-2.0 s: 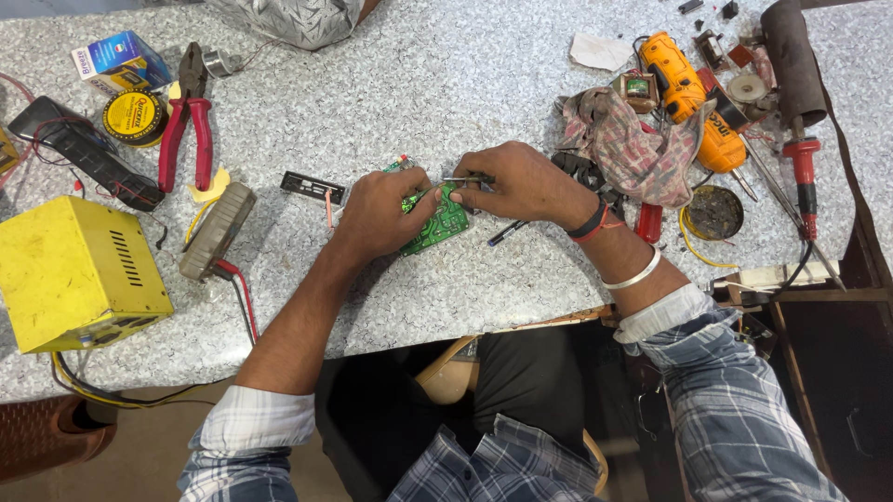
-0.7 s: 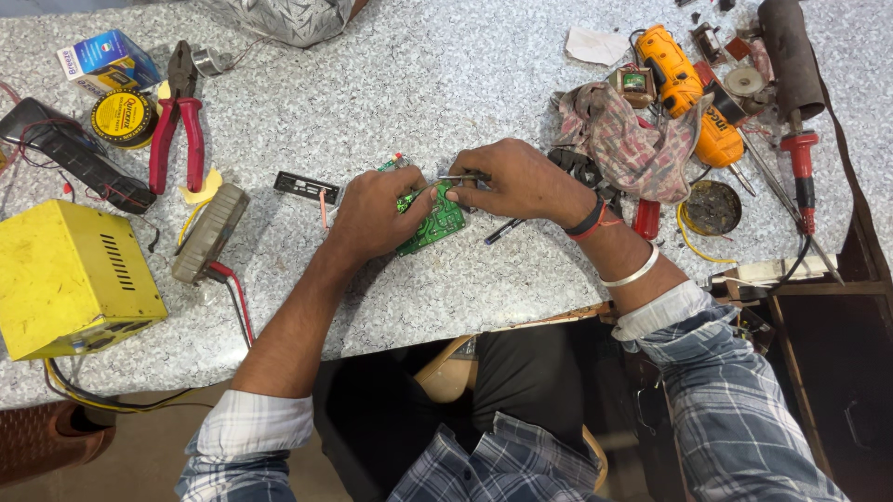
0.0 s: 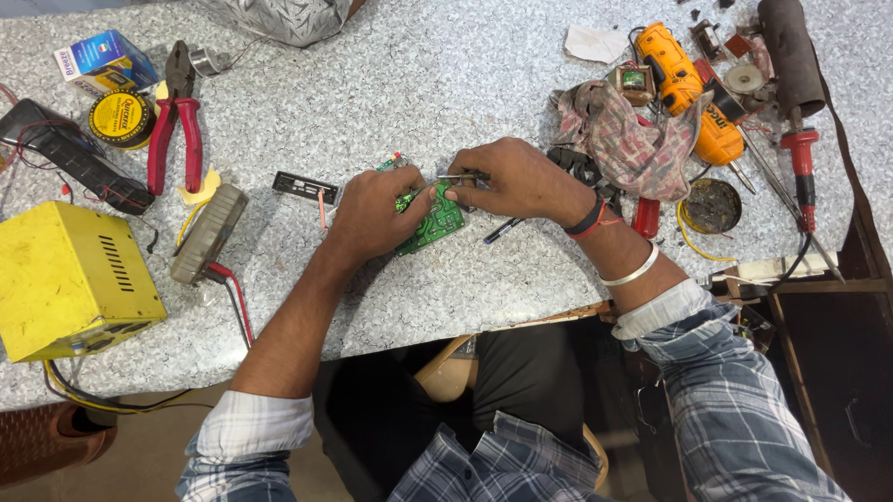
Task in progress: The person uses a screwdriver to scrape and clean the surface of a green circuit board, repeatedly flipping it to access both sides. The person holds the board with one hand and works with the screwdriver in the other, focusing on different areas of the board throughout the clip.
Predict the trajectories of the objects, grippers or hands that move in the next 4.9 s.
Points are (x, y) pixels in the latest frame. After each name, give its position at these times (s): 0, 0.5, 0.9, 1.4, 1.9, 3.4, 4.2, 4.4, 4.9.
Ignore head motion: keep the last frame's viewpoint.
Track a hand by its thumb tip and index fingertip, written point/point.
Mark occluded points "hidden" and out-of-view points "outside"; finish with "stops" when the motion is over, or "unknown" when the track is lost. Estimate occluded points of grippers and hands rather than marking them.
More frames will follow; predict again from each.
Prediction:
olive-handled screwdriver: (483, 176) (482, 177) (482, 177) (481, 177) (480, 176) hidden (530, 128) (510, 149) (505, 155)
right hand: (450, 200)/(455, 182) (451, 199)/(451, 180) (449, 192)/(451, 181) (450, 192)/(452, 180) (450, 192)/(451, 179) (456, 168)/(440, 148) (505, 96)/(459, 149) (473, 128)/(446, 176) (467, 139)/(443, 175)

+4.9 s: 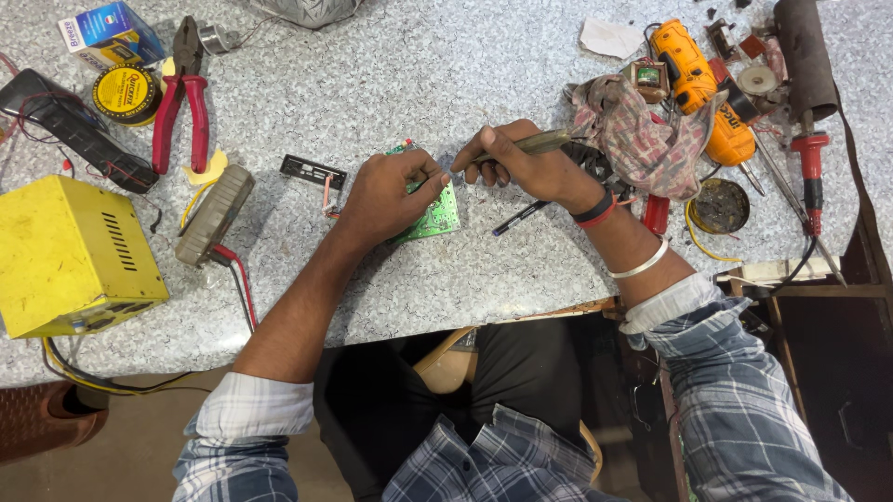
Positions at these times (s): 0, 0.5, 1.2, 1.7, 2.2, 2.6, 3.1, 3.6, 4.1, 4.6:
right hand: (481, 128)/(454, 164) (479, 132)/(454, 163) (477, 136)/(452, 166) (477, 138)/(451, 168) (478, 139)/(452, 168) stops

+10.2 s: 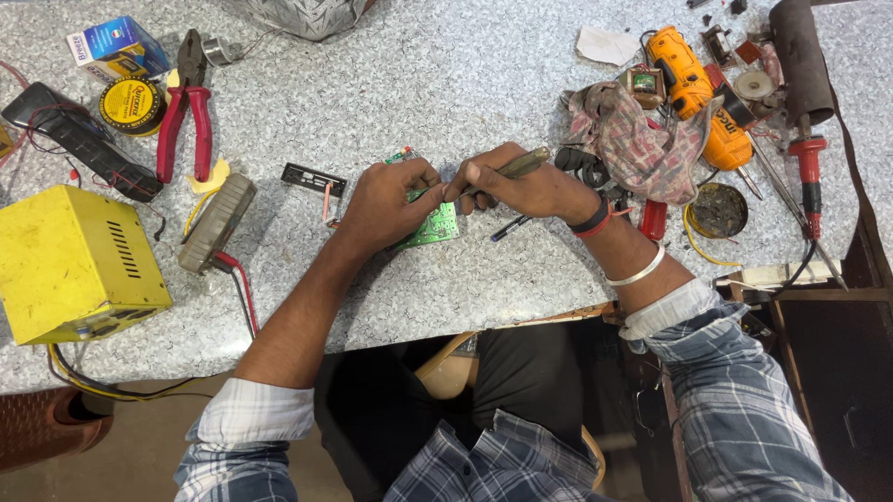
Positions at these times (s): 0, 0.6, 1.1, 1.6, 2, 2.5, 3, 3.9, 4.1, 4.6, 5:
right hand: (470, 169)/(452, 200) (468, 172)/(451, 200) (467, 172)/(452, 199) (466, 173)/(452, 199) (467, 173)/(451, 198) (466, 174)/(452, 199) (466, 174)/(452, 200) (465, 179)/(451, 204) (465, 182)/(453, 206) (461, 184)/(451, 203) (468, 209)/(459, 210)

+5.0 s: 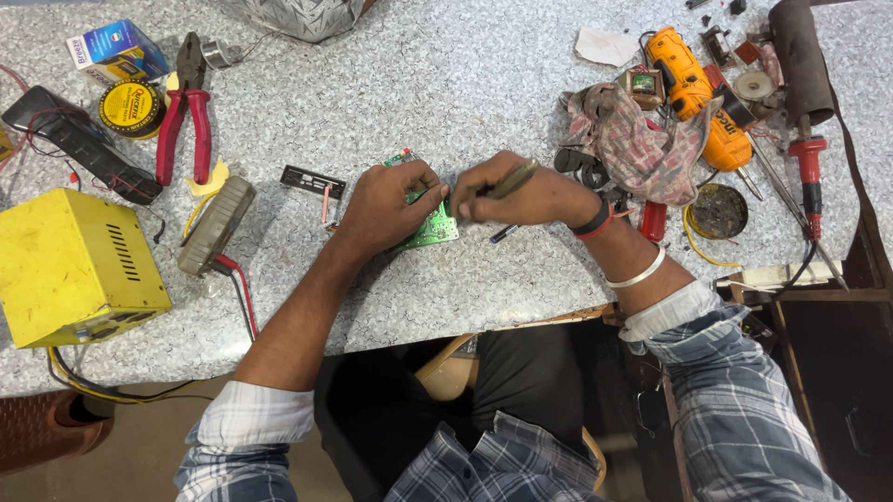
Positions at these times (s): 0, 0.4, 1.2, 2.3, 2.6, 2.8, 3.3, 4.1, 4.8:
green circuit board: (426, 215) (426, 215) (426, 215) (421, 176) stops
olive-handled screwdriver: (500, 191) (500, 187) (500, 181) (506, 152) (524, 130) (514, 137) (497, 147) (485, 166) (484, 169)
left hand: (445, 191)/(433, 190) (444, 192)/(434, 189) (443, 192)/(433, 190) (409, 154)/(415, 119) (408, 152)/(419, 124) (408, 156)/(421, 131) (410, 153)/(414, 129) (424, 171)/(418, 138) (425, 170)/(416, 137)
right hand: (467, 210)/(458, 212) (459, 207)/(455, 208) (455, 201)/(453, 205) (463, 151)/(461, 152) (496, 116)/(476, 120) (481, 140)/(466, 130) (470, 155)/(457, 140) (458, 178)/(450, 163) (455, 179)/(448, 164)

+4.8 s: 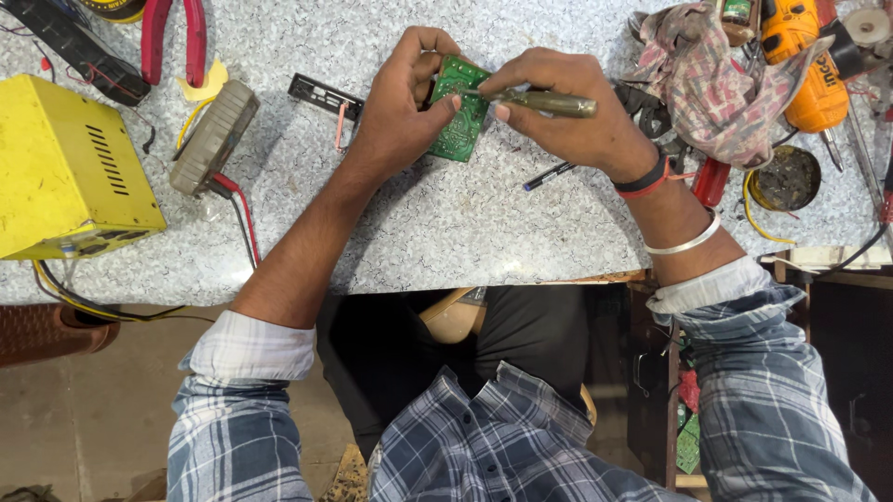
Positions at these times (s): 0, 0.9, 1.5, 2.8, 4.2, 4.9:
green circuit board: (455, 109) (450, 155) (447, 162) (452, 167) (454, 74) (459, 75)
olive-handled screwdriver: (530, 100) (532, 112) (535, 114) (535, 118) (561, 63) (534, 73)
left hand: (458, 95)/(452, 52) (458, 128)/(469, 105) (462, 139)/(475, 125) (469, 144)/(484, 125) (431, 68)/(416, 4) (439, 99)/(435, 7)
right hand: (494, 110)/(488, 90) (499, 134)/(489, 121) (501, 142)/(488, 131) (504, 149)/(490, 141) (526, 67)/(511, 32) (498, 89)/(494, 58)

